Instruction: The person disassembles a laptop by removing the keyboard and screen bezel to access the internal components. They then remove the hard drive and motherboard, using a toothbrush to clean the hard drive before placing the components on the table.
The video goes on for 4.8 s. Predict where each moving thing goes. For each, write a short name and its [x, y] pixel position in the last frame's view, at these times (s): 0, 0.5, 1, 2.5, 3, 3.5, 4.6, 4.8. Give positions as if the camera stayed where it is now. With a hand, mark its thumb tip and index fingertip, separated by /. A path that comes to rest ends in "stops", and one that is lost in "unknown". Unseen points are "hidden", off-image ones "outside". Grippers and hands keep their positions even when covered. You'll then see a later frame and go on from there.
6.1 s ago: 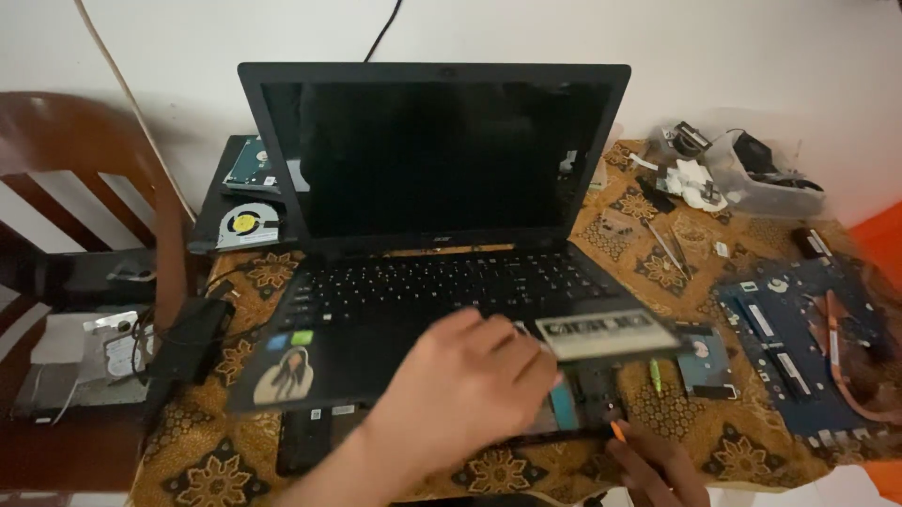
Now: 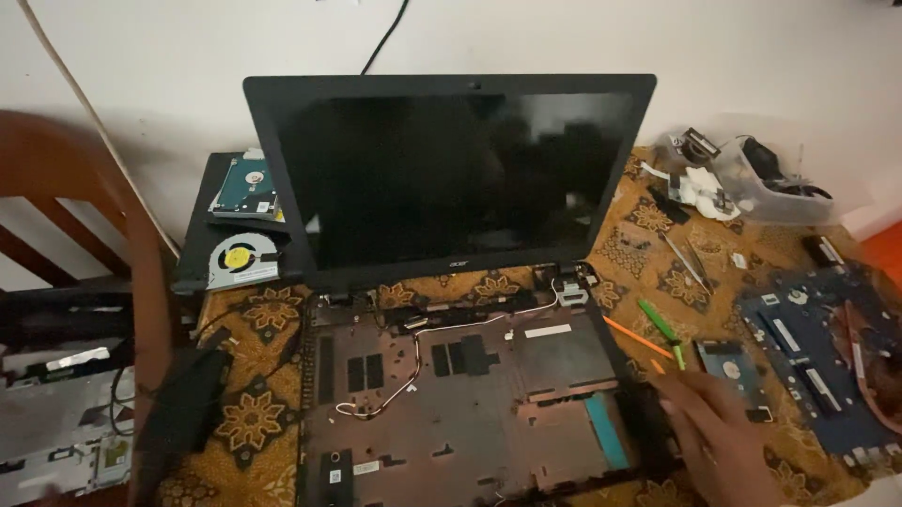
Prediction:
metal pry tool with orange tip: [661, 372] [646, 375] [678, 344] [664, 295] stops
right hand: [674, 407]/[655, 379] [653, 410]/[637, 377] [693, 385]/[663, 352] [530, 358]/[504, 326] [534, 352]/[527, 344] [555, 362]/[544, 361] [574, 322]/[550, 295] [573, 325]/[550, 295]

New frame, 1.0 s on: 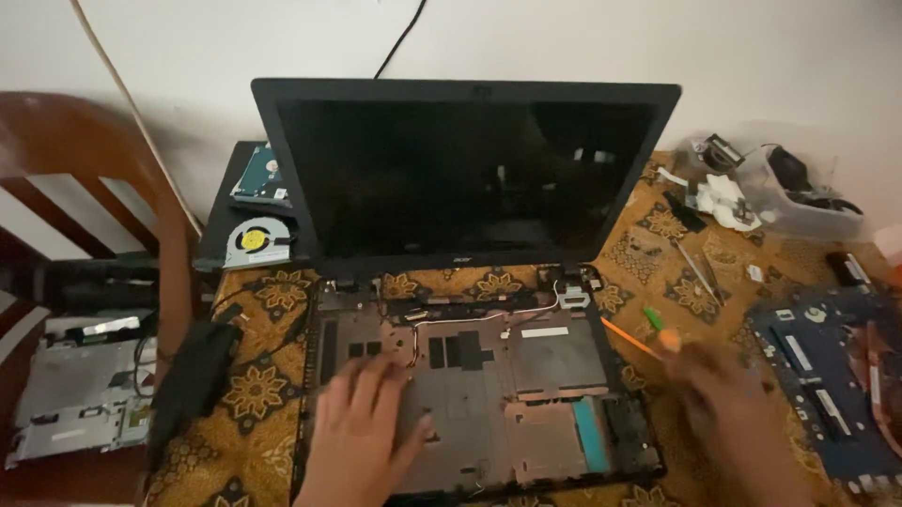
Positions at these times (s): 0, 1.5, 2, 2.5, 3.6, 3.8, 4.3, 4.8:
metal pry tool with orange tip: [674, 348] [664, 298] stops
left hand: [426, 420]/[404, 373] [388, 321]/[385, 301] [375, 330]/[381, 316] [346, 317]/[374, 323] [357, 325]/[379, 322] [353, 320]/[372, 315] [290, 278]/[305, 271] [290, 284]/[303, 277]
right hand: [689, 392]/[660, 357] [523, 351]/[500, 319] [527, 347]/[522, 338] [549, 358]/[537, 356] [565, 318]/[548, 292] [565, 321]/[548, 292] [601, 310]/[583, 287] [597, 294]/[583, 285]

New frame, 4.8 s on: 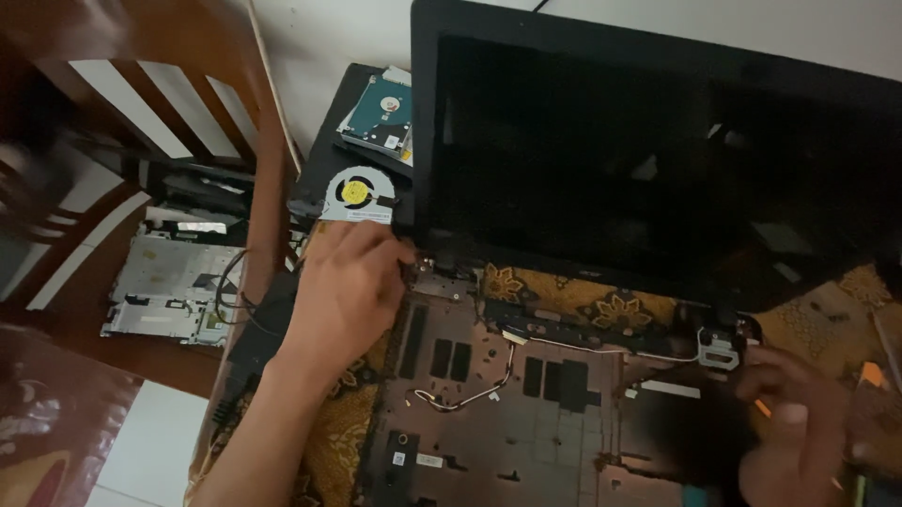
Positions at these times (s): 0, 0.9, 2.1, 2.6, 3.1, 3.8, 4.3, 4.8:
open black Acer laptop: [589, 277] [589, 277] [589, 281] [629, 287] [644, 291] [646, 307] [635, 290] [626, 282]
left hand: [391, 262]/[406, 259] [405, 276]/[415, 243] [416, 265]/[396, 212] [384, 253]/[356, 177] [365, 248]/[329, 188] [381, 244]/[356, 151] [376, 231]/[358, 144] [364, 229]/[354, 129]
right hand: [794, 393]/[749, 353] [800, 298]/[807, 275] [813, 304]/[826, 289] outside outside outside outside outside

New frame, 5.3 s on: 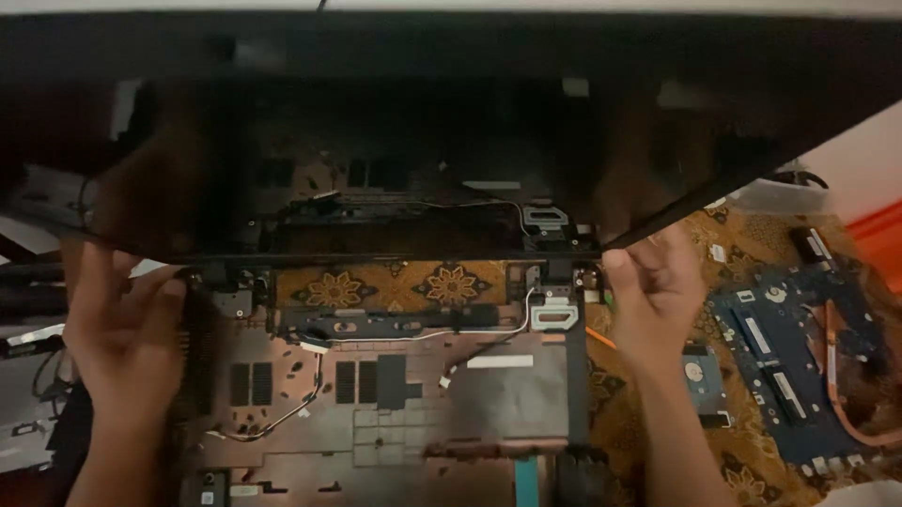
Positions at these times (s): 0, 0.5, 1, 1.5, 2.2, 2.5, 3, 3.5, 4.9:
open black Acer laptop: [388, 262] [389, 271] [395, 272] [387, 278] [385, 283] [382, 287] [385, 284] [376, 282] [387, 278]
left hand: [166, 282]/[114, 218] [222, 295]/[191, 233] [231, 290]/[217, 245] [260, 283]/[247, 245] [256, 275]/[250, 239] [252, 272]/[247, 258] [259, 278]/[260, 252] [230, 275]/[229, 261] [155, 274]/[138, 250]
right hand: [613, 253]/[636, 207] [643, 288]/[646, 264] [655, 343]/[672, 317] [653, 370]/[676, 335] [653, 381]/[669, 340] [668, 379]/[670, 362] [651, 388]/[690, 352] [645, 365]/[662, 328] [588, 310]/[611, 288]

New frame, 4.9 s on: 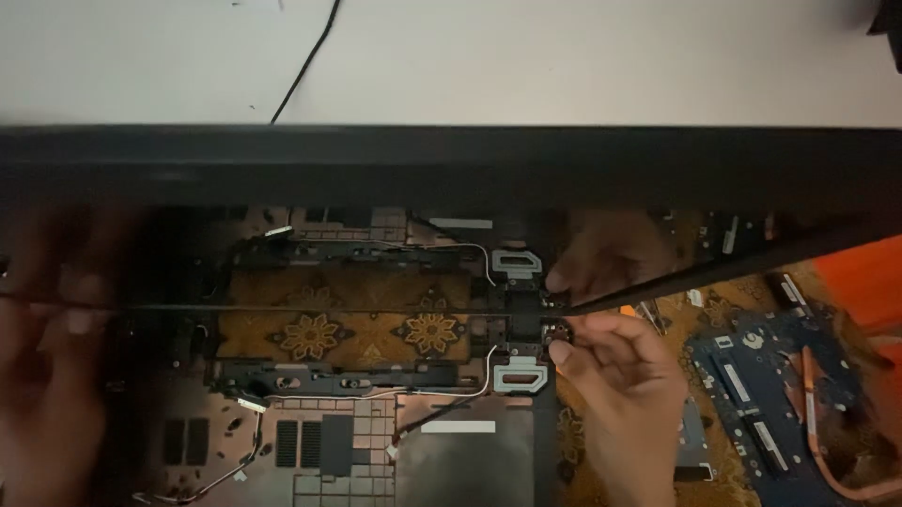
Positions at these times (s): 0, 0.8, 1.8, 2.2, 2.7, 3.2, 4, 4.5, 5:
open black Acer laptop: [345, 313] [346, 311] [332, 315] [319, 313] [313, 307] [319, 307] [315, 306] [323, 309] [345, 320]
left hand: [84, 308]/[64, 281] [82, 309]/[74, 266] [127, 304]/[143, 311] [140, 307]/[148, 288] [136, 308]/[141, 311] [160, 307]/[155, 324] [87, 310]/[83, 325] [107, 317]/[85, 328] [159, 333]/[109, 285]
right hand: [559, 347]/[583, 324] [574, 353]/[584, 326] [574, 406]/[606, 362] [563, 422]/[581, 346] [534, 380]/[564, 328] [559, 407]/[563, 342] [544, 346]/[560, 342] [527, 332]/[540, 328] [509, 330]/[516, 317]

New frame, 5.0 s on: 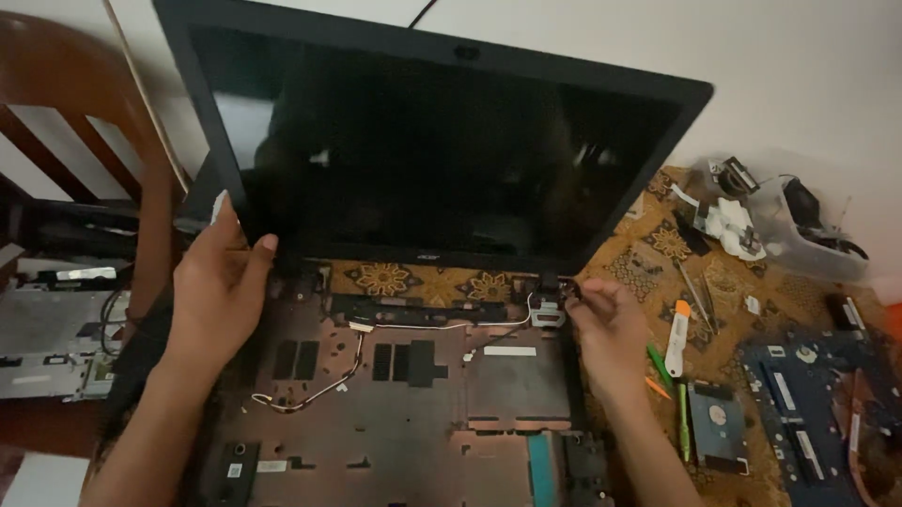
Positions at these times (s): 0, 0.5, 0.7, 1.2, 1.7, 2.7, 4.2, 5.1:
open black Acer laptop: [427, 262] [427, 274] [426, 274] [434, 274] [450, 276] stops
black and red power jack cable with white plug: [496, 338] [496, 338] [496, 338] [496, 338] [496, 338] [496, 338] [584, 263] [584, 265]
left hand: [268, 244]/[230, 194] [273, 244]/[245, 203] [272, 247]/[247, 203] [274, 249]/[245, 190] [297, 256]/[271, 201] [305, 262]/[271, 211] [509, 336]/[531, 333] [526, 334]/[540, 317]
right hand: [574, 300]/[582, 289] [563, 307]/[576, 282] [563, 314]/[573, 287] [564, 313]/[571, 283] [578, 315]/[581, 295] [562, 331]/[537, 303] [570, 306]/[566, 309] [563, 312]/[564, 308]

